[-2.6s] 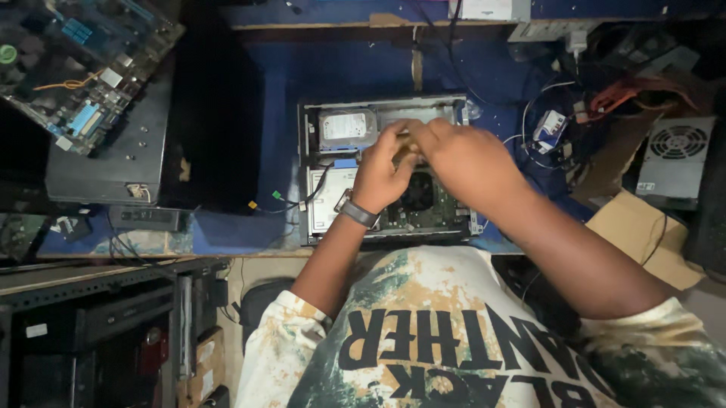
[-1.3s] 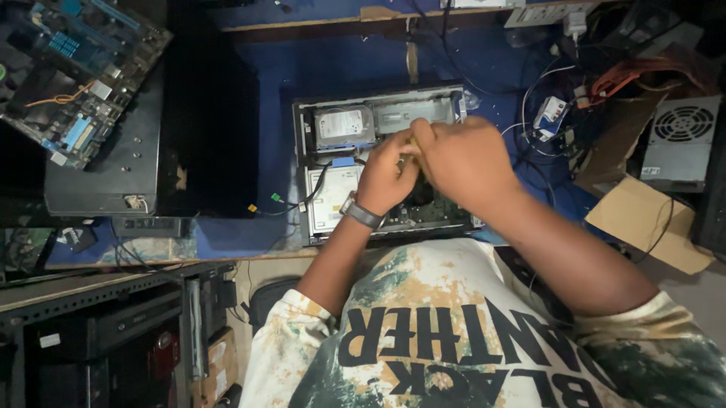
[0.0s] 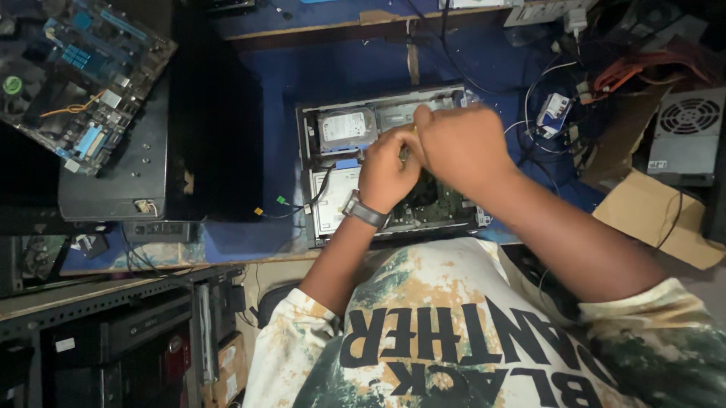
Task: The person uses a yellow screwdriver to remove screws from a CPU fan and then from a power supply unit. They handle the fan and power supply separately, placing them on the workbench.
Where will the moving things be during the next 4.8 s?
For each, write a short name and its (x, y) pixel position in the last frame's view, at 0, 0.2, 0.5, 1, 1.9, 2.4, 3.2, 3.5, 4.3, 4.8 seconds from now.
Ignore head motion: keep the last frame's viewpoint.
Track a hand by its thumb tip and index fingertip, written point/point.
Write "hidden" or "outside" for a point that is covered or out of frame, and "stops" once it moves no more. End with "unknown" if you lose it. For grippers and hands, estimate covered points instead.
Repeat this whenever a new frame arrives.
yellow screwdriver: (408, 143) (415, 136) (409, 144) (417, 146) (426, 187) stops
left hand: (418, 149)/(416, 139) (420, 145)/(414, 137) (412, 150)/(410, 146) (416, 162)/(417, 143) (420, 200)/(421, 184) (423, 199)/(423, 185) (419, 198)/(418, 183) (418, 197)/(416, 179) (428, 191)/(428, 176) (428, 195)/(415, 164)
right hand: (404, 138)/(428, 130) (404, 130)/(437, 126) (429, 148)/(403, 124) (408, 159)/(415, 133) (422, 200)/(422, 174) (418, 201)/(422, 174) (405, 194)/(433, 182) (428, 206)/(416, 177) (418, 188)/(434, 171) (427, 202)/(425, 173)

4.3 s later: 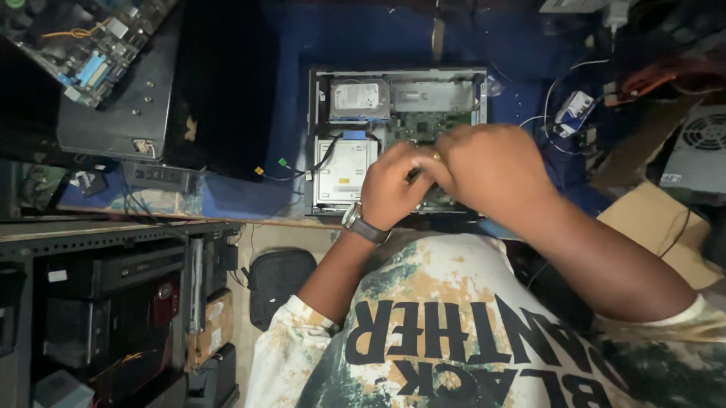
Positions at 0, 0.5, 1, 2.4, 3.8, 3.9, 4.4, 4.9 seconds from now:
yellow screwdriver: (431, 159) (430, 163) (431, 169) hidden (418, 172) (418, 173) (416, 177) (418, 170)
left hand: (433, 171)/(435, 155) (432, 175)/(423, 141) (429, 178)/(428, 147) (424, 183)/(420, 159) (417, 182)/(417, 157) (415, 179)/(411, 157) stops
right hand: (423, 165)/(442, 150) (429, 181)/(432, 150) (425, 182)/(433, 157) (449, 184)/(412, 165) (415, 181)/(432, 157) (419, 184)/(424, 158) (409, 193)/(419, 162) (417, 183)/(415, 152)

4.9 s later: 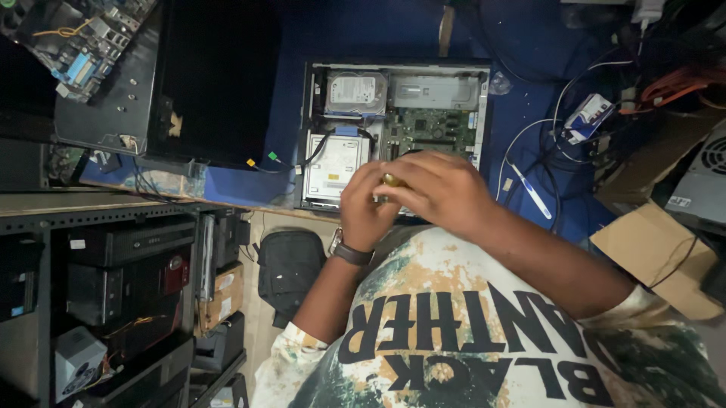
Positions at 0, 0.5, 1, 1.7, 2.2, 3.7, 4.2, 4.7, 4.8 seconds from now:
yellow screwdriver: (390, 180) (392, 184) (395, 187) (393, 151) (409, 142) (399, 191) (416, 191) (414, 182) (418, 183)
left hand: (394, 192)/(387, 168) (387, 189)/(386, 168) (401, 193)/(389, 164) (396, 177)/(388, 145) (412, 158)/(404, 131) (412, 202)/(427, 183) (423, 200)/(424, 186) (417, 189)/(419, 178) (420, 188)/(426, 176)
right hand: (384, 196)/(382, 166) (398, 199)/(369, 174) (393, 206)/(382, 176) (372, 154)/(373, 138) (387, 141)/(403, 124) (412, 207)/(404, 190) (424, 199)/(431, 195) (427, 192)/(436, 187) (427, 182)/(440, 185)

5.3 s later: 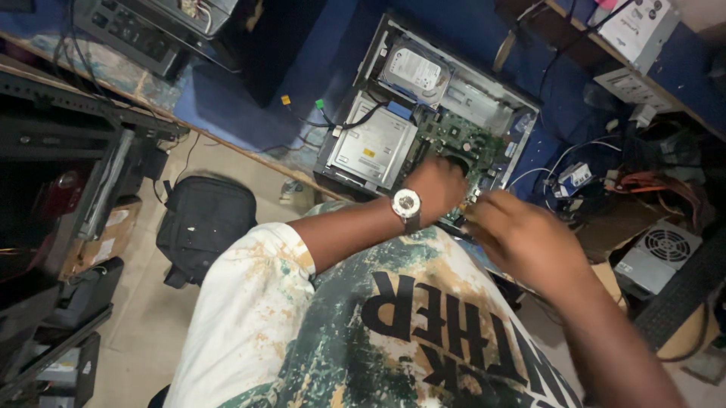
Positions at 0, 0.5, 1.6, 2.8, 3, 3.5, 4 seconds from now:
yellow screwdriver: (467, 215) (512, 239) (541, 243) (536, 215) (537, 215) stops
left hand: (453, 193)/(450, 189) (457, 203)/(455, 197) (416, 194)/(418, 192) (524, 231)/(537, 221) (530, 229)/(542, 212) (530, 224)/(555, 205) (529, 227)/(550, 212)
right hand: (474, 235)/(476, 217) (501, 245)/(513, 229) (539, 248)/(555, 240) (563, 229)/(576, 209) (553, 208)/(575, 222) (554, 215)/(579, 220) (555, 228)/(574, 211)

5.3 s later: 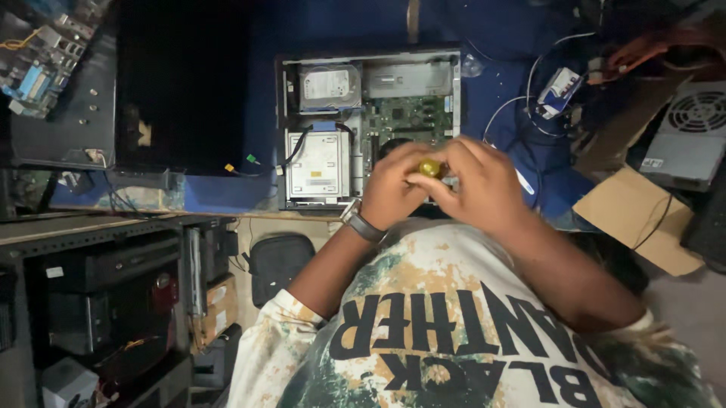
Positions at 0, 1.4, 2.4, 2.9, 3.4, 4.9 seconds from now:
yellow screwdriver: (429, 169) hidden (402, 198) (429, 147) (430, 136) hidden
left hand: (429, 178)/(434, 155) (420, 216)/(429, 190) (405, 215)/(412, 179) (421, 159)/(423, 143) (423, 153)/(420, 137) (432, 138)/(430, 116)
right hand: (414, 180)/(430, 155) (424, 224)/(414, 208) (412, 201)/(414, 178) (449, 147)/(435, 117) (441, 137)/(432, 106) (416, 138)/(433, 122)

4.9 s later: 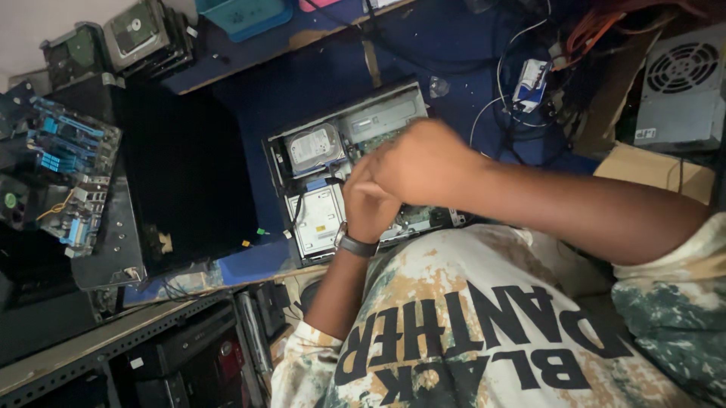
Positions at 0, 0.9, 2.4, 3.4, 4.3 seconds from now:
left hand: (400, 179)/(391, 162) (401, 178)/(387, 154) (404, 179)/(394, 169) (406, 179)/(400, 177) (403, 177)/(396, 166)

